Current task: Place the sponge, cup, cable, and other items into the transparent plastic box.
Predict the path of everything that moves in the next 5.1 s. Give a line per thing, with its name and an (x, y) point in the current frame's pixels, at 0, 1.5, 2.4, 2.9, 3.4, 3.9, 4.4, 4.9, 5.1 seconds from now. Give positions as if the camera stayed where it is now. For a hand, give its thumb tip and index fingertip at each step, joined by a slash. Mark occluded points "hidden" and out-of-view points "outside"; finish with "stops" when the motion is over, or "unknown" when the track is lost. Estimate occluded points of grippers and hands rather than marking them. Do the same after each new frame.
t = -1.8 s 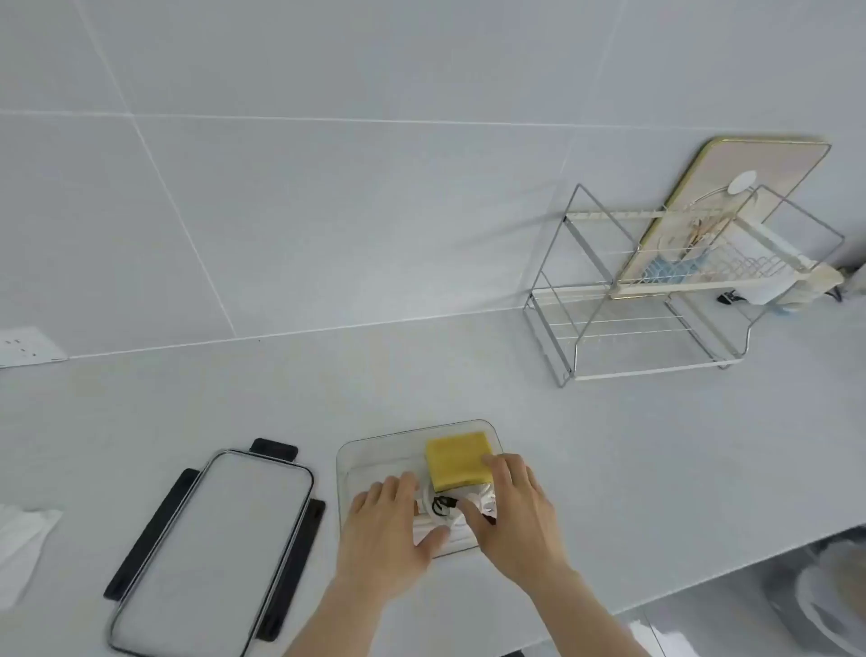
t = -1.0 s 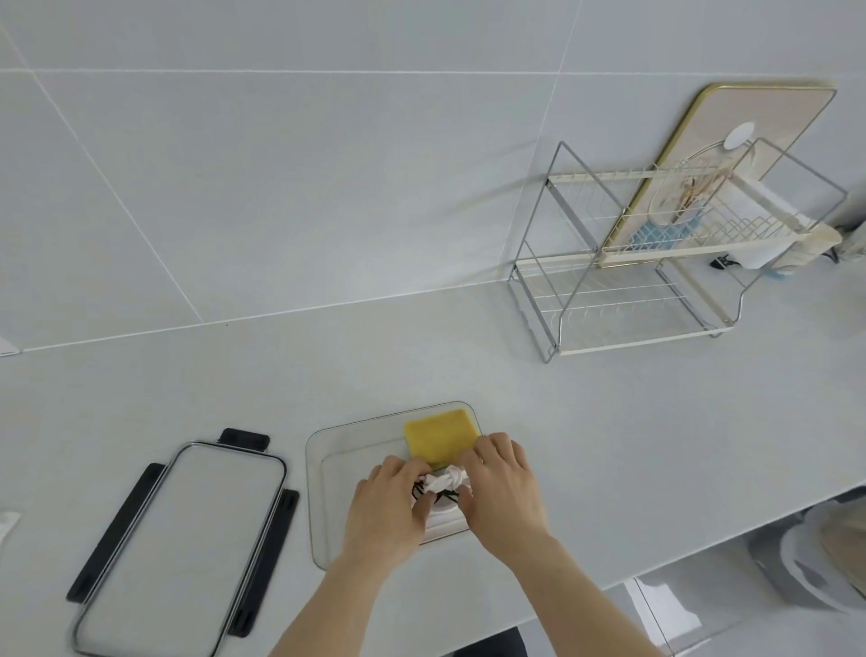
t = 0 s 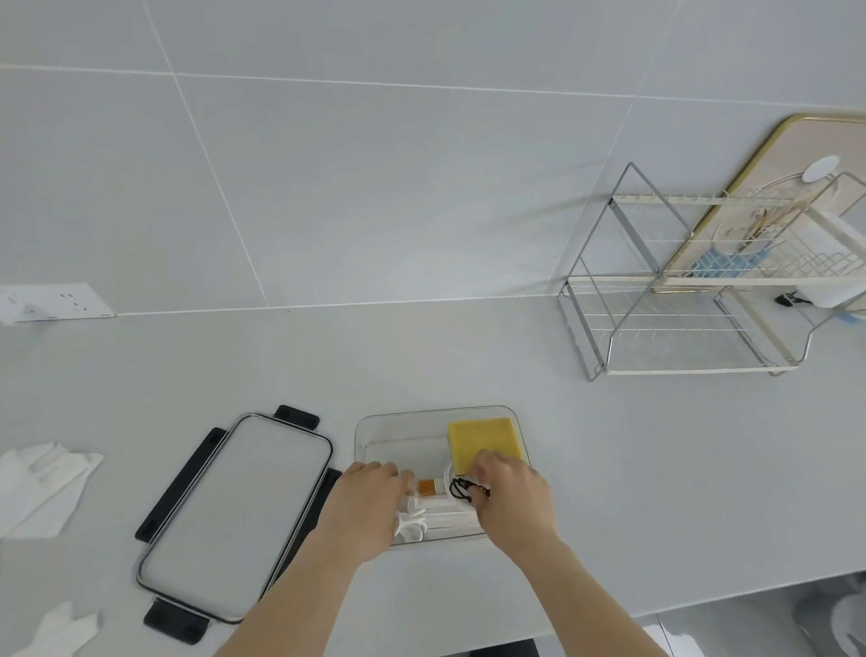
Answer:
yellow sponge: (484, 444) (460, 439) (434, 447) (408, 437) (387, 452) (358, 457) stops
small white cup: (474, 485) (474, 485) (474, 485) (474, 485) (474, 485) (413, 444) (402, 444) (424, 422) (444, 415)
coiled black cable: (468, 489) (394, 501) (365, 503) (351, 504) stops
bundled white cable: (410, 523) (382, 509) stops
left hand: (394, 508)/(409, 486) (372, 505)/(385, 478) (413, 466)/(413, 428) (401, 474)/(388, 438) (361, 490)/(363, 456) (327, 492)/(360, 458) (412, 510)/(413, 445) (414, 482)/(412, 443) (432, 491)/(429, 435)
right hand: (477, 484)/(472, 472) (468, 450)/(465, 437) (440, 451)/(450, 421) (429, 452)/(423, 424) (426, 473)/(401, 444) (427, 460)/(440, 424) (453, 464)/(438, 438) (468, 463)/(442, 439) (487, 451)/(472, 431)

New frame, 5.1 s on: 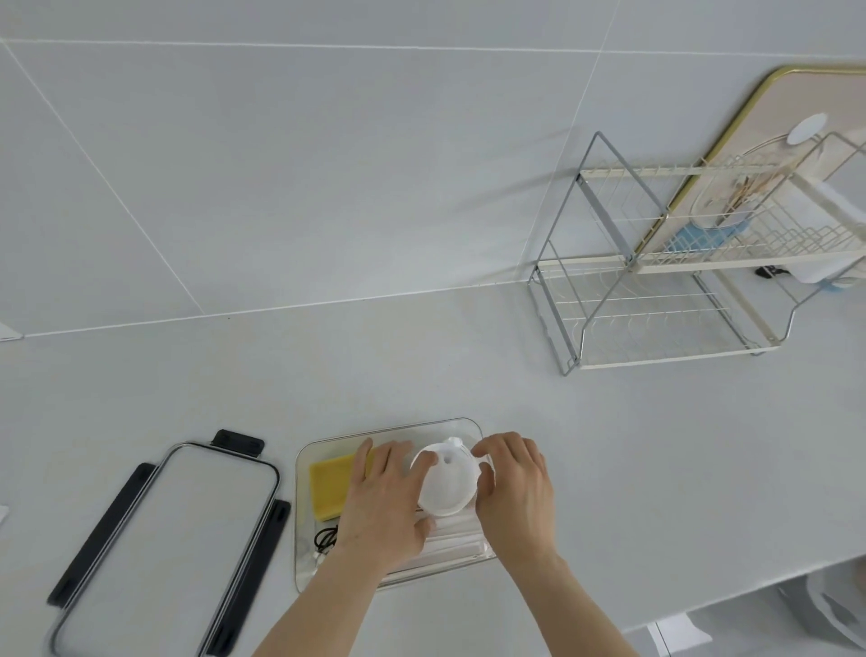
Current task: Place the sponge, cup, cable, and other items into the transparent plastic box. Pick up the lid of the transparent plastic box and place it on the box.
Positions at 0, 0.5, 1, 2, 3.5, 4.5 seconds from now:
clear lid with black latches: (168, 555) (168, 555) (168, 555) (168, 555) (168, 555) (324, 491)
yellow sponge: (342, 484) (342, 484) (342, 484) (398, 474) (366, 454) (360, 439)
small white cup: (445, 478) (460, 455) (485, 466) (479, 472) (450, 451) (449, 436)
left hand: (431, 521)/(432, 459) (444, 489)/(440, 446) (438, 501)/(442, 487) (363, 501)/(408, 465) (356, 466)/(374, 434) (301, 467)/(274, 428)
right hand: (494, 482)/(478, 460) (496, 464)/(487, 439) (471, 511)/(454, 481) (471, 502)/(453, 481) (495, 482)/(485, 430) (385, 503)/(419, 490)

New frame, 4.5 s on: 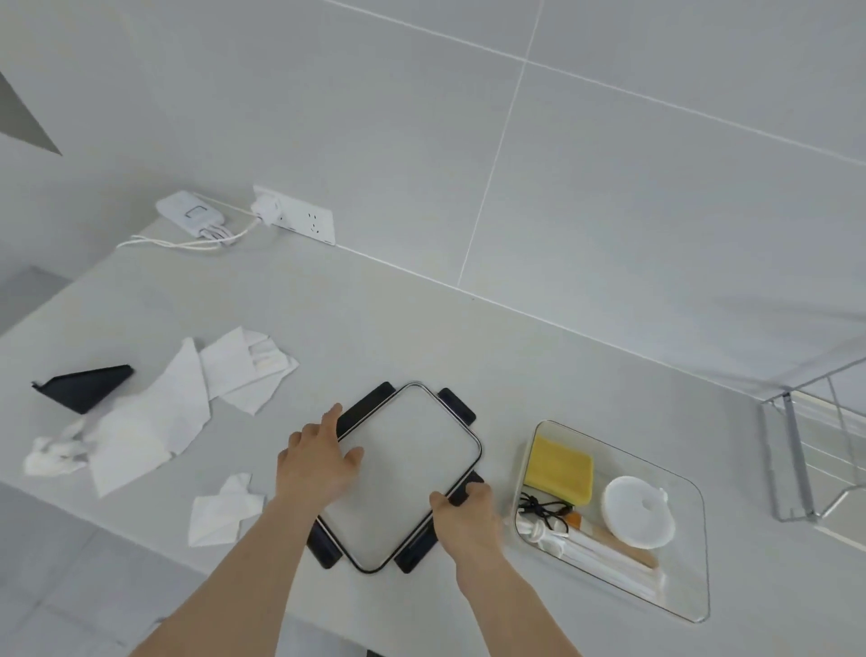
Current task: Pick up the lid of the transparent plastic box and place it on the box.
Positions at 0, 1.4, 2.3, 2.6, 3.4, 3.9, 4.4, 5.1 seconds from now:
clear lid with black latches: (395, 475) (279, 447) (475, 437) (488, 450) (527, 384) (510, 407) (518, 396) (520, 397)
left hand: (356, 447)/(332, 405) (207, 456)/(184, 435) (376, 402)/(366, 384) (374, 429)/(368, 405) (411, 368)/(401, 341) (407, 393)/(394, 370) (440, 374)/(403, 353) (440, 382)/(412, 350)
right hand: (437, 495)/(466, 487) (391, 428)/(404, 407) (562, 434)/(561, 445) (572, 446)/(569, 452) (595, 395)/(595, 389) (587, 420)/(580, 421) (563, 387)/(593, 377) (504, 421)/(537, 364)

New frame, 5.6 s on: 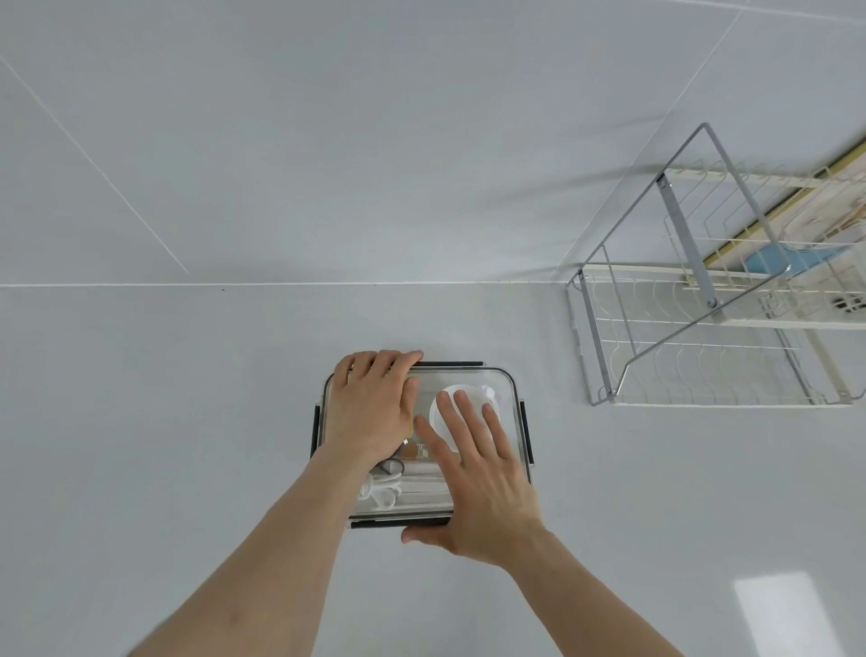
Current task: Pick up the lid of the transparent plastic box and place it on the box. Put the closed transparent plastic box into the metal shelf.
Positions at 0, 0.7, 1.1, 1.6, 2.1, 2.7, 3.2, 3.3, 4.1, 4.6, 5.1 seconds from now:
transparent plastic box: (422, 446) (422, 446) (422, 446) (422, 446) (473, 439) (437, 423) (429, 409) (445, 401) (596, 561) outside outside
clear lid with black latches: (422, 442) (421, 455) (412, 441) (441, 423) (465, 439) (435, 420) (430, 399) (446, 386) (565, 491) (753, 444) outside
yellow sponge: (375, 412) (375, 412) (375, 412) (375, 412) (436, 410) (392, 398) (372, 382) (382, 372) (533, 540) outside outside
small white cup: (461, 416) (461, 416) (461, 416) (461, 416) (512, 417) (477, 403) (477, 384) (494, 376) (660, 526) outside outside
coiled black cable: (384, 465) (384, 465) (384, 465) (384, 465) (442, 452) (396, 443) (376, 438) (383, 435) (538, 645) outside outside
bundled white cable: (379, 489) (379, 489) (379, 489) (379, 489) (436, 479) (389, 468) (368, 465) (378, 462) outside outside outside
left hand: (407, 377)/(413, 354) (435, 379)/(437, 375) (464, 363)/(475, 362) (414, 386)/(395, 350) (429, 435)/(374, 386) (395, 414)/(342, 366) (384, 391)/(325, 338) (395, 378)/(332, 320) (510, 470)/(438, 389) (719, 424)/(636, 358) (860, 434)/(842, 361)
right hand: (401, 533)/(422, 412) (402, 541)/(424, 430) (396, 524)/(421, 427) (444, 440)/(474, 377) (511, 432)/(557, 388) (480, 410)/(523, 366) (482, 387)/(531, 338) (499, 378)/(552, 328) (637, 490)/(701, 430) (813, 436)/(859, 387) outside

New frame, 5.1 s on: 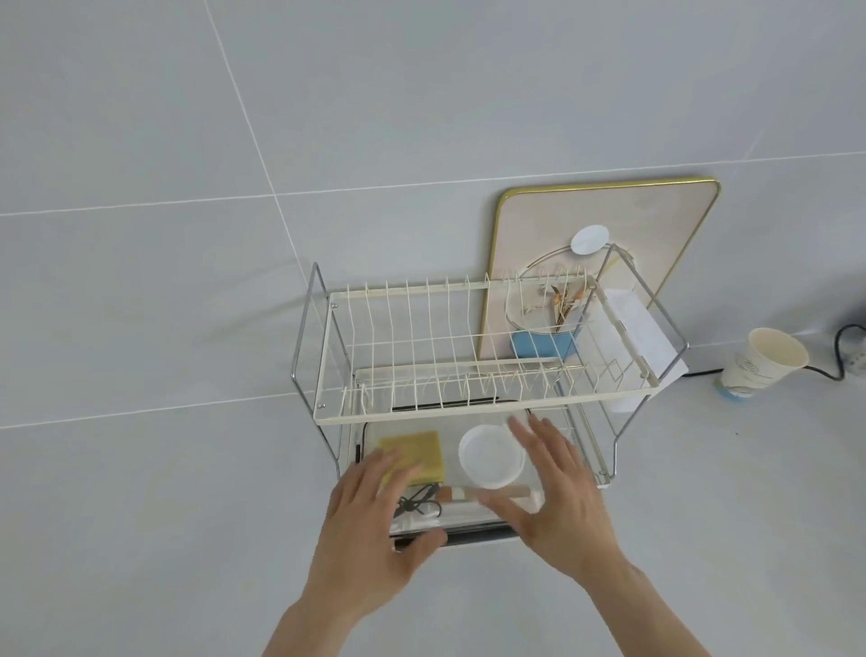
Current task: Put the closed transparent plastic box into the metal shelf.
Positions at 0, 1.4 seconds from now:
transparent plastic box: (453, 477) (450, 391)
clear lid with black latches: (453, 473) (441, 413)
yellow sponge: (410, 458) (408, 412)
small white cup: (491, 455) (474, 403)
coiled black cable: (418, 503) (421, 445)
left hand: (441, 531)/(425, 461) (437, 471)/(431, 424)
right hand: (482, 495)/(513, 421) (465, 462)/(460, 412)

